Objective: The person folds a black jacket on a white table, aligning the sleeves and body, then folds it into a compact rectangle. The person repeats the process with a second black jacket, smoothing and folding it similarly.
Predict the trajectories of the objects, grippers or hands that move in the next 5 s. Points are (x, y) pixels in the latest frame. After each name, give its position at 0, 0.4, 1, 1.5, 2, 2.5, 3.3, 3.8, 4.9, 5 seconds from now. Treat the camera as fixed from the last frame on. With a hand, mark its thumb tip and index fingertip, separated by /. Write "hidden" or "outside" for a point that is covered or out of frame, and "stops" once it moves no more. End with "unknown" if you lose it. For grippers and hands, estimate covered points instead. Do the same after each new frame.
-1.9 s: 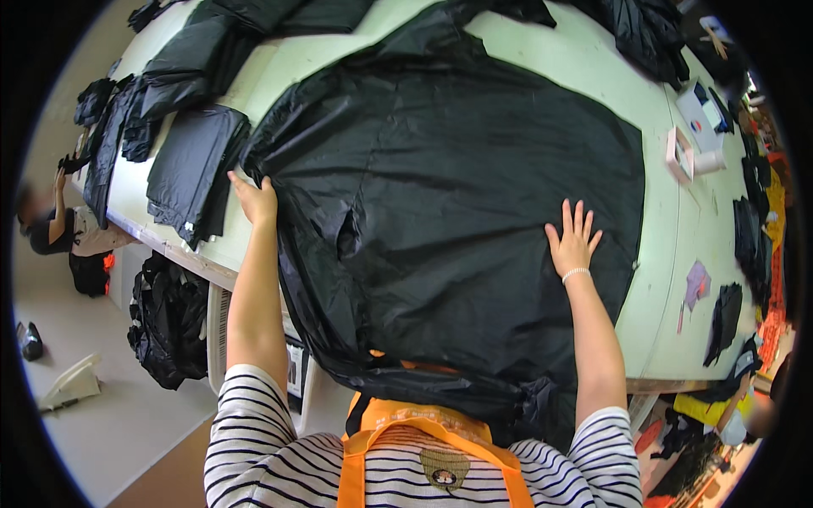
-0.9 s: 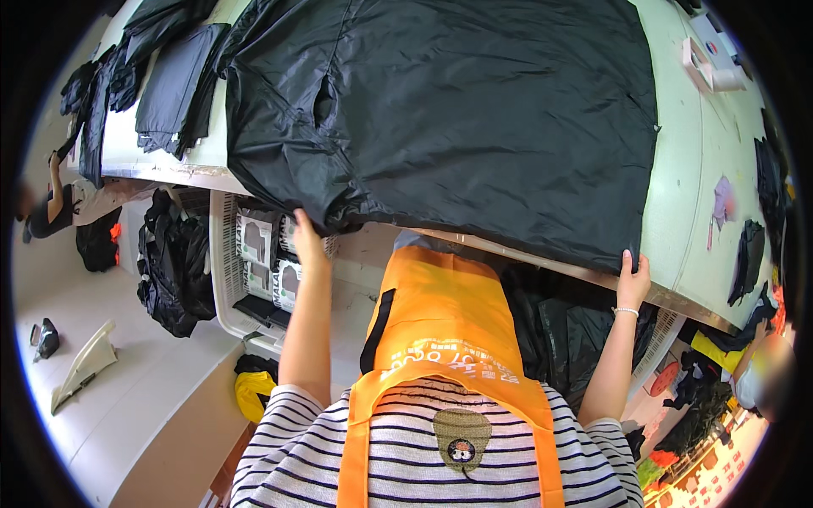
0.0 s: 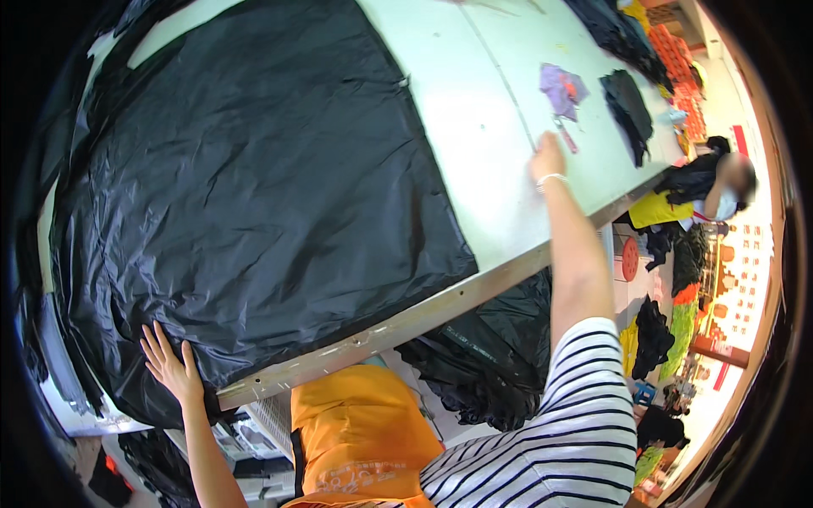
black jacket: (254, 203) (269, 237) (214, 257) (202, 255) (203, 264) (204, 264) (232, 223) (215, 242) (206, 206) (217, 205)
small pink thread snips: (567, 137) (464, 201) (208, 380) (187, 363) (186, 383) (186, 382) (442, 242) (547, 185) stops
left hand: (182, 340)/(153, 323) (188, 324)/(157, 302) (186, 368)/(183, 361) (210, 368)/(205, 361) (209, 366)/(203, 360) (210, 367)/(204, 360) (196, 413)/(208, 405) (162, 463)/(167, 439) (112, 357)/(103, 344) (114, 360)/(111, 356)
right hand: (537, 151)/(542, 136) (582, 156)/(585, 148) (232, 367)/(217, 361) (212, 346)/(211, 333) (208, 360)/(211, 351) (209, 357)/(210, 349) (530, 165)/(545, 153) (480, 291)/(461, 279) (485, 150)/(486, 162) (493, 167)/(497, 175)

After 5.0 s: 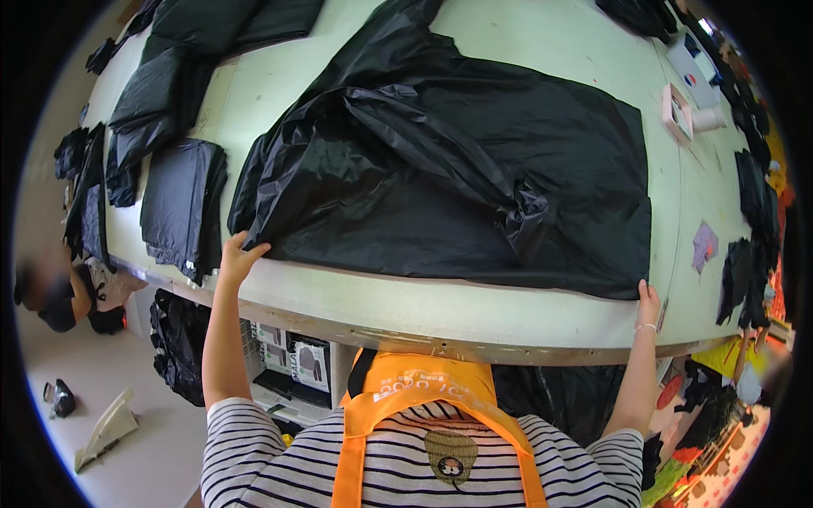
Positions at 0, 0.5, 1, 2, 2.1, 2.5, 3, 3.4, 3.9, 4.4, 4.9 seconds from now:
black jacket: (451, 184) (461, 189) (461, 191) (470, 184) (470, 184) (477, 189) (467, 232) (446, 236) (424, 243) (400, 250) (429, 253)
left hand: (266, 248)/(259, 242) (275, 233)/(265, 251) (263, 244)/(256, 236) (381, 142)/(361, 108) (364, 85)/(321, 65) (371, 67)/(352, 61) (323, 275)/(302, 245) (345, 287)/(329, 261) (264, 224)/(270, 183) (284, 216)/(276, 192) (281, 218)/(283, 199)
right hand: (641, 280)/(639, 285) (555, 220)/(551, 236) (633, 273)/(625, 265) (609, 185)/(610, 179) (603, 135)/(595, 119) (605, 123)/(599, 111) (588, 296)/(587, 273) (598, 292)/(600, 280) (426, 58)/(424, 41) (732, 174)/(730, 154) outside

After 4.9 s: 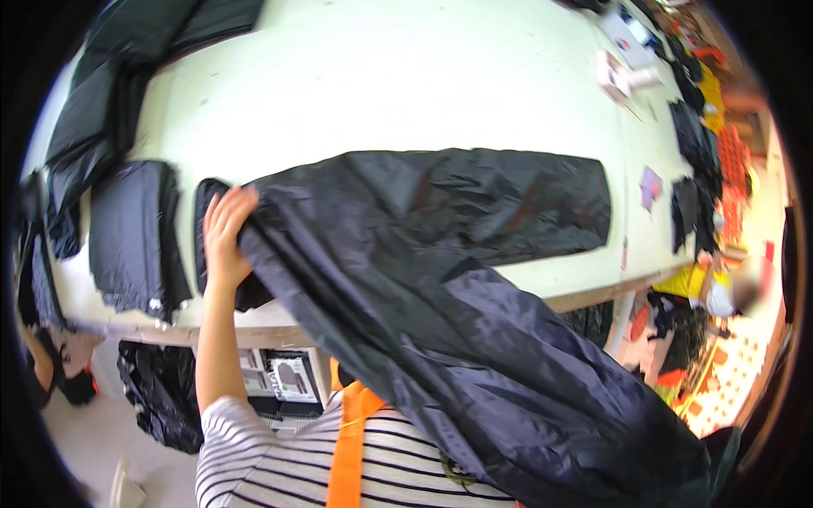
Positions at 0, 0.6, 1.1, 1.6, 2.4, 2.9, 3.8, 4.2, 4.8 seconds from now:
black jacket: (406, 235) (440, 208) (457, 210) (446, 207) (457, 203) (387, 199) (369, 209) (367, 204) (350, 222)
left hand: (252, 227)/(253, 205) (421, 217)/(402, 166) (398, 223)/(372, 173) (384, 218)/(368, 176) (536, 208)/(532, 177) (444, 144)/(461, 168) (439, 195)/(431, 185) (427, 195)/(426, 186) (418, 237)/(411, 180)
right hand: (680, 437)/(689, 431) (571, 170)/(574, 172) (600, 204)/(605, 192) (552, 206)/(553, 183) (603, 196)/(597, 188) (460, 187)/(489, 150) (457, 163)/(465, 131) (470, 129)/(471, 104) (458, 198)/(463, 166)

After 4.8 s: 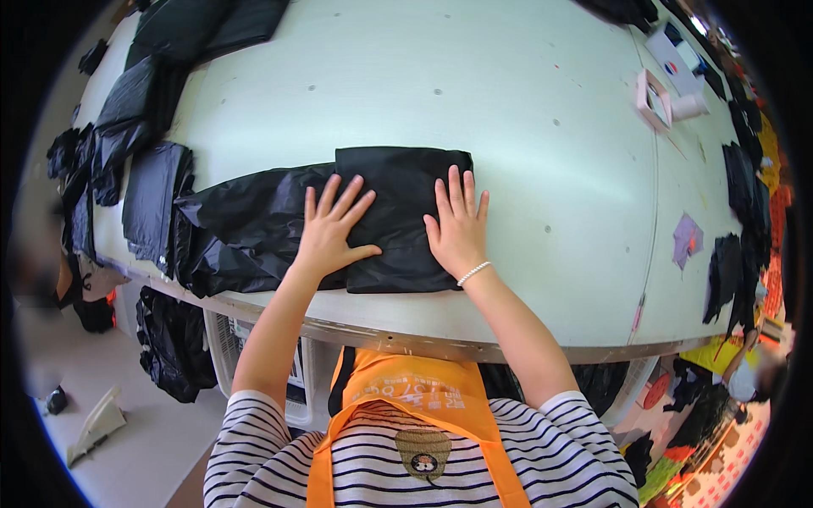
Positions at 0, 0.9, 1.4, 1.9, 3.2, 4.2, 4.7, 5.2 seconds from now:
black jacket: (337, 225) (316, 253) (316, 253) (316, 253) (299, 226) (384, 202) (408, 238) (410, 246)
folded black garment: (133, 102) (133, 102) (131, 123) (233, 170) (357, 221) hidden hidden hidden
left hand: (377, 251)/(372, 193) (349, 248)/(353, 195) (375, 258)/(376, 203) (360, 238)/(362, 199) (196, 279)/(203, 268) (402, 277)/(412, 271) (390, 323)/(340, 281) (358, 301)/(357, 297)
right hand: (426, 217)/(435, 184) (424, 222)/(424, 184) (149, 86)/(158, 93) (299, 170)/(293, 174) (390, 254)/(381, 213) (453, 171)/(461, 152) (489, 317)/(485, 287) (444, 262)/(491, 230)

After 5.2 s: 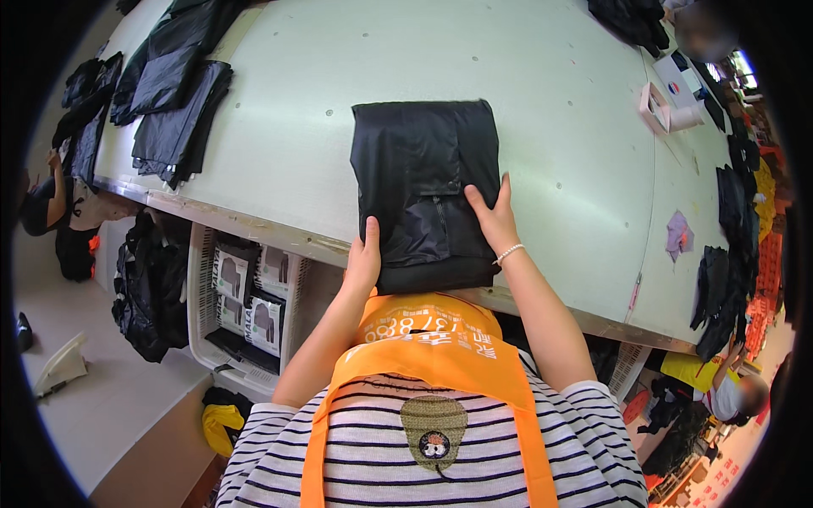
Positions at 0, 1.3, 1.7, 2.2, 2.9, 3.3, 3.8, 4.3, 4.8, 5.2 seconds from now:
black jacket: (426, 190) (386, 131) (388, 128) (524, 208) (378, 217) (393, 203) (416, 247) (370, 255) (392, 236) (366, 178)
black zippered storage pouch: (180, 130) (180, 130) (198, 114) (346, 141) (345, 112) (363, 95) (300, 106) (378, 105) (423, 120) (387, 92)
left hand: (374, 219)/(367, 227) (238, 126)/(228, 111) (226, 127)/(227, 116) (355, 194)/(356, 170) (284, 150)/(296, 130) (299, 169)/(300, 174) (382, 138)/(365, 123) (314, 212)/(329, 193) (327, 169)/(334, 133) (344, 181)/(351, 166)
right hand: (467, 190)/(507, 178) (357, 171)/(369, 126) (359, 166)/(370, 122) (489, 215)/(519, 191) (366, 249)/(375, 213) (373, 225)/(394, 198) (355, 206)/(370, 193) (361, 190)/(365, 161) (420, 150)/(432, 135) (340, 102)/(377, 101)

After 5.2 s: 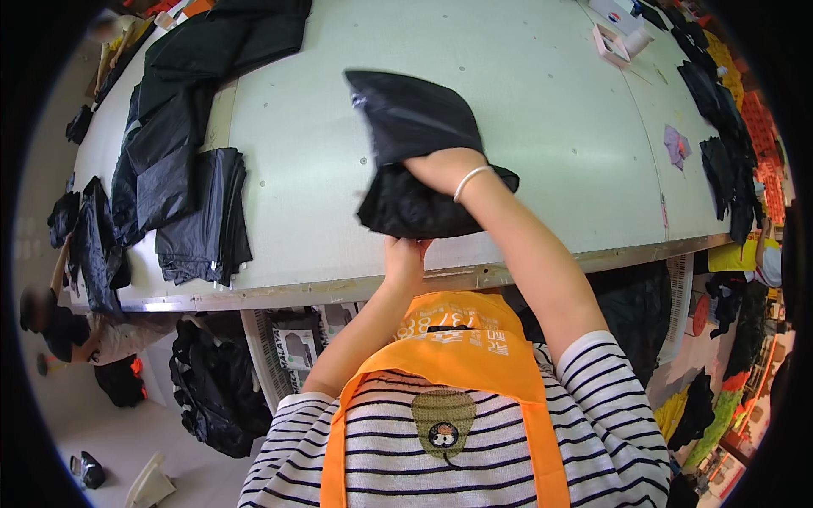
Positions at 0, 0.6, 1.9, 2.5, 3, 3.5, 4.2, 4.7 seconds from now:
black jacket: (419, 210) (419, 169) (435, 174) (437, 173) (447, 164) (455, 137) (477, 161) (495, 169)
black zippered storage pouch: (417, 127) (404, 128) (420, 128) (420, 126) (424, 124) (424, 133) (448, 135) (462, 148)
left hand: (409, 219)/(407, 203) (421, 245)/(415, 256) (402, 176)/(397, 128) (388, 173)/(387, 161) (430, 222)/(434, 157) (409, 162)/(442, 114) (449, 199)/(488, 172) (474, 211)/(504, 179)
right hand: (394, 149)/(415, 138) (446, 203)/(434, 195) (454, 210)/(443, 201) (451, 212)/(442, 202) (448, 211)/(439, 198) (459, 216)/(453, 204) (493, 210)/(500, 203) (461, 263)/(458, 240)

